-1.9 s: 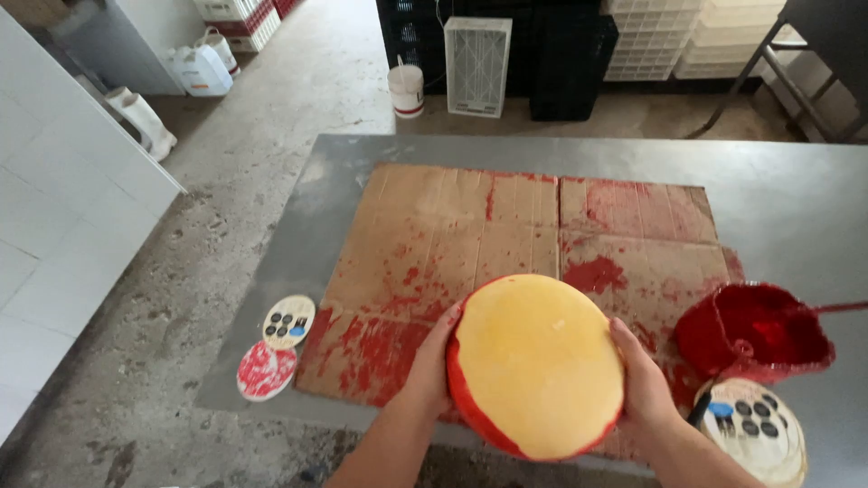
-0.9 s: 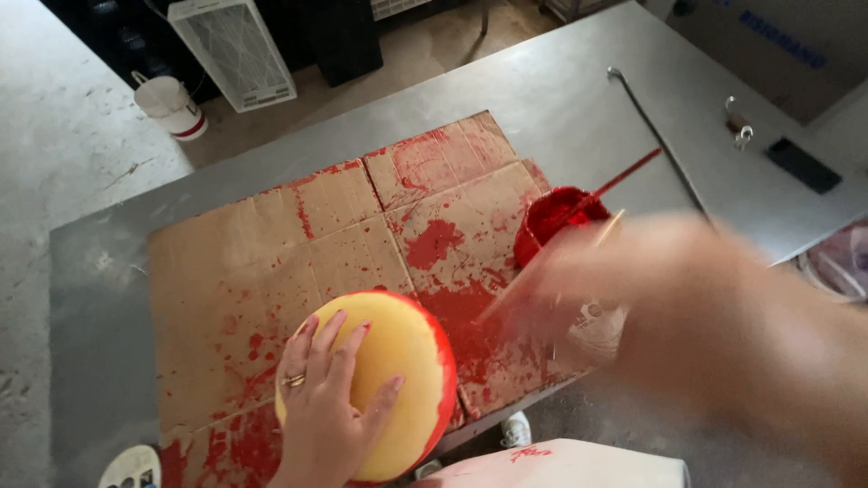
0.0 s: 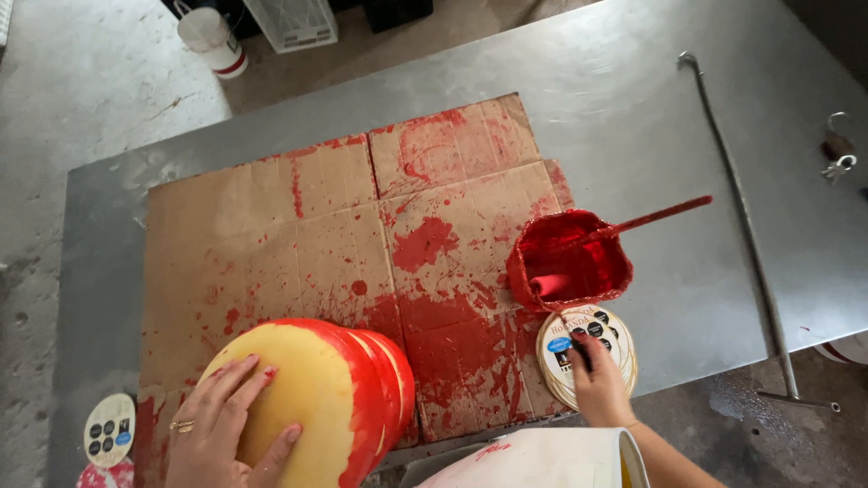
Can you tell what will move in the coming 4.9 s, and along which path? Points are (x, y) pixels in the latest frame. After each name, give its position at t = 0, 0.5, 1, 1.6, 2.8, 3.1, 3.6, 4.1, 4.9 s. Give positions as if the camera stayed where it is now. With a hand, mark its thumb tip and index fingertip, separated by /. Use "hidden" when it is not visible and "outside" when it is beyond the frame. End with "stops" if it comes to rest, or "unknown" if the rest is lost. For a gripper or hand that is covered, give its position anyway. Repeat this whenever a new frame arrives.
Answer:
cheese wheel with red coating: (289, 407) (283, 407) (283, 409) (286, 406) (282, 435) (257, 461) (245, 473) (268, 437) (263, 438)
small paint roller with black handle: (562, 314) (575, 303) (582, 284) (568, 269) (604, 267) (488, 345) (312, 344) (333, 329) (295, 357)
left hand: (293, 428)/(267, 373) (290, 426)/(264, 372) (289, 428)/(264, 374) (289, 426)/(263, 372) (288, 430)/(262, 379) (208, 450)/(175, 409) outside/(203, 480) outside/(224, 462) outside/(236, 474)
right hand: (570, 354)/(571, 339) (597, 342)/(597, 330) (609, 334)/(604, 323) (583, 278)/(570, 286) (637, 299)/(632, 288) (545, 360)/(536, 340) (357, 369)/(351, 338) (374, 362)/(370, 344) (329, 393)/(331, 366)

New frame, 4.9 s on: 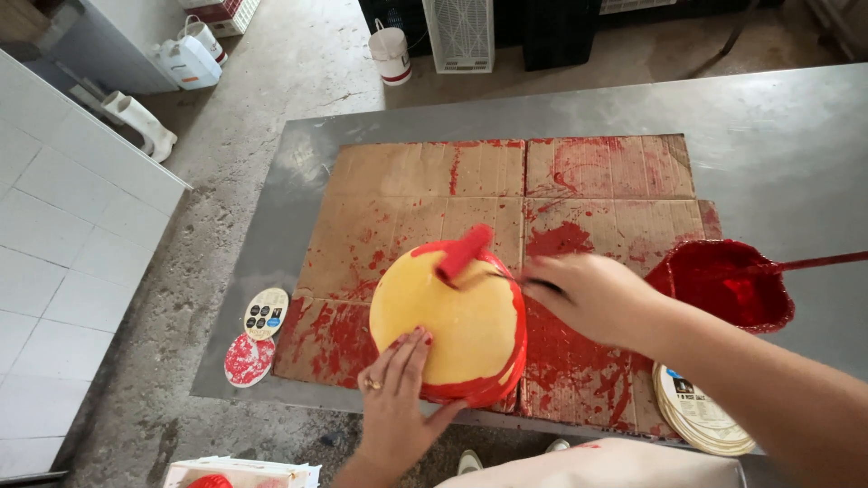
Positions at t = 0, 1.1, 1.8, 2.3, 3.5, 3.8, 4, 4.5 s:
small paint roller with black handle: (486, 270) (502, 266) (508, 336) (506, 324) (495, 278) (485, 274) (502, 274) (509, 266)
left hand: (468, 404)/(425, 338) (452, 398)/(420, 345) (420, 398)/(408, 348) (423, 398)/(416, 348) (468, 402)/(440, 358) (480, 398)/(451, 356) (481, 399)/(451, 358) (459, 408)/(437, 365)
right hand: (529, 291)/(522, 279) (537, 301)/(535, 294) (566, 377)/(558, 353) (555, 359)/(561, 353) (542, 313)/(540, 295) (537, 302)/(541, 293) (548, 314)/(548, 303) (551, 300)/(544, 296)

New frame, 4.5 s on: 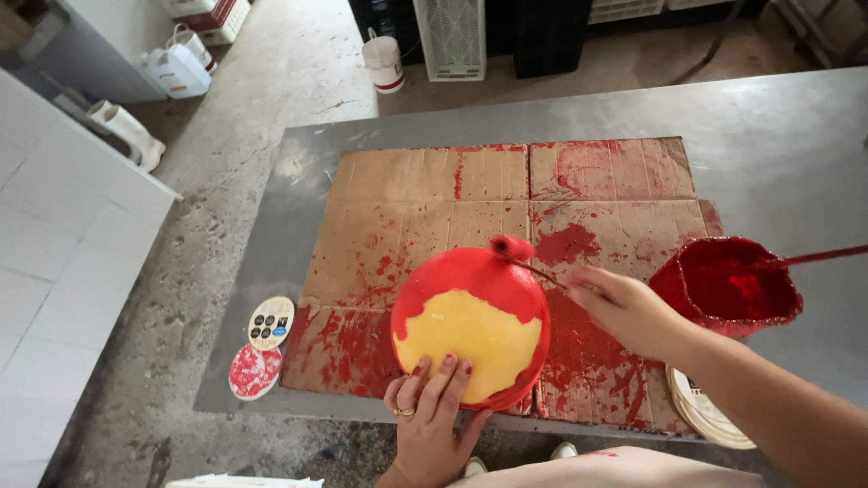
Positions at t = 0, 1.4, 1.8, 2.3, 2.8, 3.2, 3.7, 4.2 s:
small paint roller with black handle: (532, 266) (523, 352) (476, 322) (546, 327) (536, 277) (569, 322) (549, 299) (574, 353)
left hand: (489, 408)/(465, 365) (430, 397)/(403, 318) (459, 410)/(403, 344) (445, 406)/(407, 347) (437, 401)/(397, 331) (458, 408)/(405, 335) (455, 423)/(392, 379) (440, 434)/(374, 336)
right hand: (577, 298)/(567, 295) (583, 423)/(569, 382) (540, 383)/(519, 344) (587, 400)/(589, 366) (568, 320)/(562, 314) (611, 369)/(608, 365) (609, 342)/(607, 321) (633, 398)/(623, 378)

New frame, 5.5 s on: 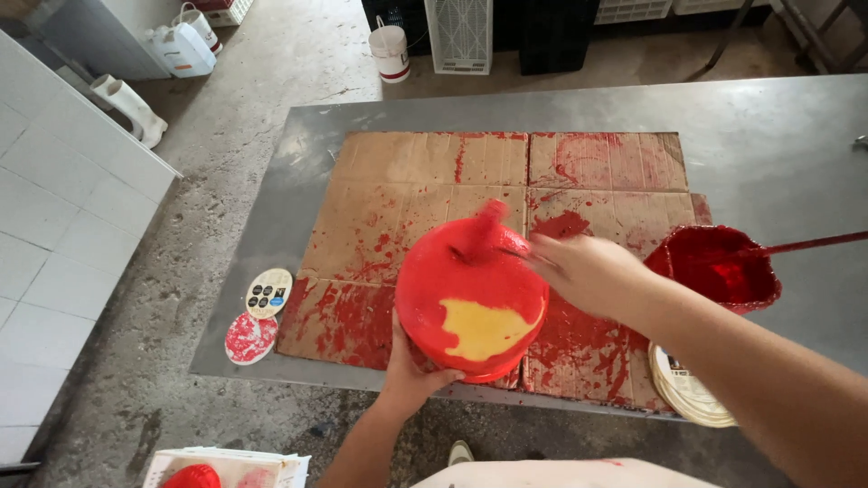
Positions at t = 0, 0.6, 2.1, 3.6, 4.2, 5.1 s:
small paint roller with black handle: (496, 245) (570, 313) (542, 357) (430, 363) (530, 359) (523, 337)
left hand: (461, 372)/(402, 300) (476, 374)/(406, 311) (490, 413)/(426, 352) (449, 394)/(413, 357) (457, 397)/(419, 354) (461, 403)/(426, 353)
right hand: (531, 268)/(533, 253) (620, 358)/(609, 344) (619, 393)/(607, 362) (521, 397)/(473, 362) (609, 391)/(589, 375) (585, 389)/(567, 361)

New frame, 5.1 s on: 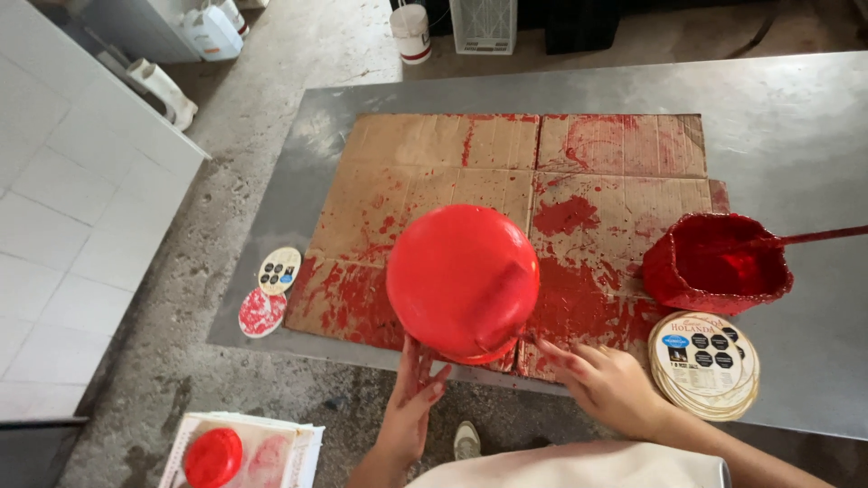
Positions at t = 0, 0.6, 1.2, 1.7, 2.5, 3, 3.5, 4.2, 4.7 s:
small paint roller with black handle: (505, 319) (555, 311) (577, 310) (556, 226) (562, 338) (466, 300) (561, 358) (562, 339) (515, 267)
left hand: (439, 379)/(411, 331) (425, 375)/(412, 329) (416, 360)/(405, 316) (453, 382)/(445, 337) (401, 373)/(399, 345) (341, 362)/(351, 348) (329, 342)/(348, 326) (315, 342)/(333, 335) (363, 339)/(376, 319)
right hand: (563, 371)/(546, 343) (600, 343)/(582, 328) (612, 338)/(589, 336) (575, 258)/(563, 258) (587, 387)/(558, 376) (416, 338)/(402, 327) (555, 431)/(539, 397) (547, 392)/(549, 371) (488, 294)/(499, 305)

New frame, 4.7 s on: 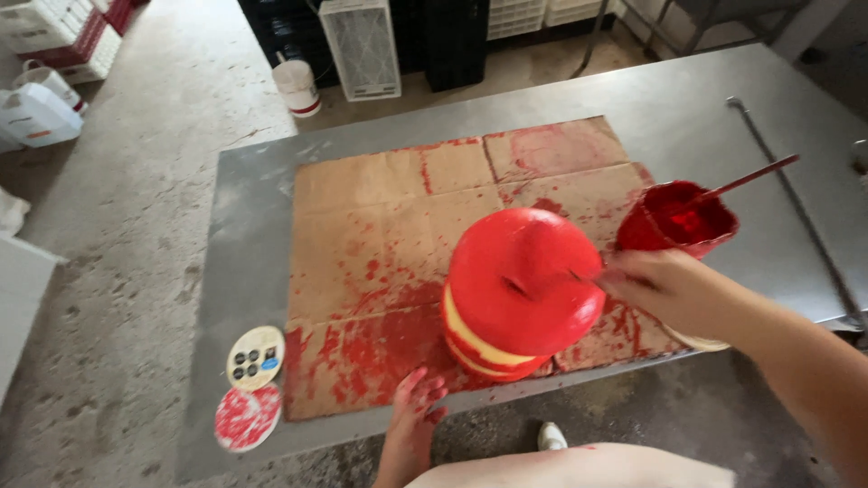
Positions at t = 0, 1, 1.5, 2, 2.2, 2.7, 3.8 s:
small paint roller with black handle: (545, 271) (631, 294) stops
round Holanda cheese label: (697, 329) (697, 329) (693, 302) (691, 176) (566, 228) (534, 262) (530, 261)
left hand: (425, 394)/(422, 369) (437, 414)/(425, 406) (456, 420)/(440, 407) (490, 398)/(472, 385) (477, 409)/(464, 397) (448, 432)/(438, 424) (441, 428)/(429, 417)
right hand: (603, 288)/(607, 297) (679, 289)/(675, 292) (705, 294)/(715, 291) (724, 187)/(707, 170) (600, 198)/(580, 170) (551, 230)/(536, 205) (536, 289)/(507, 286)

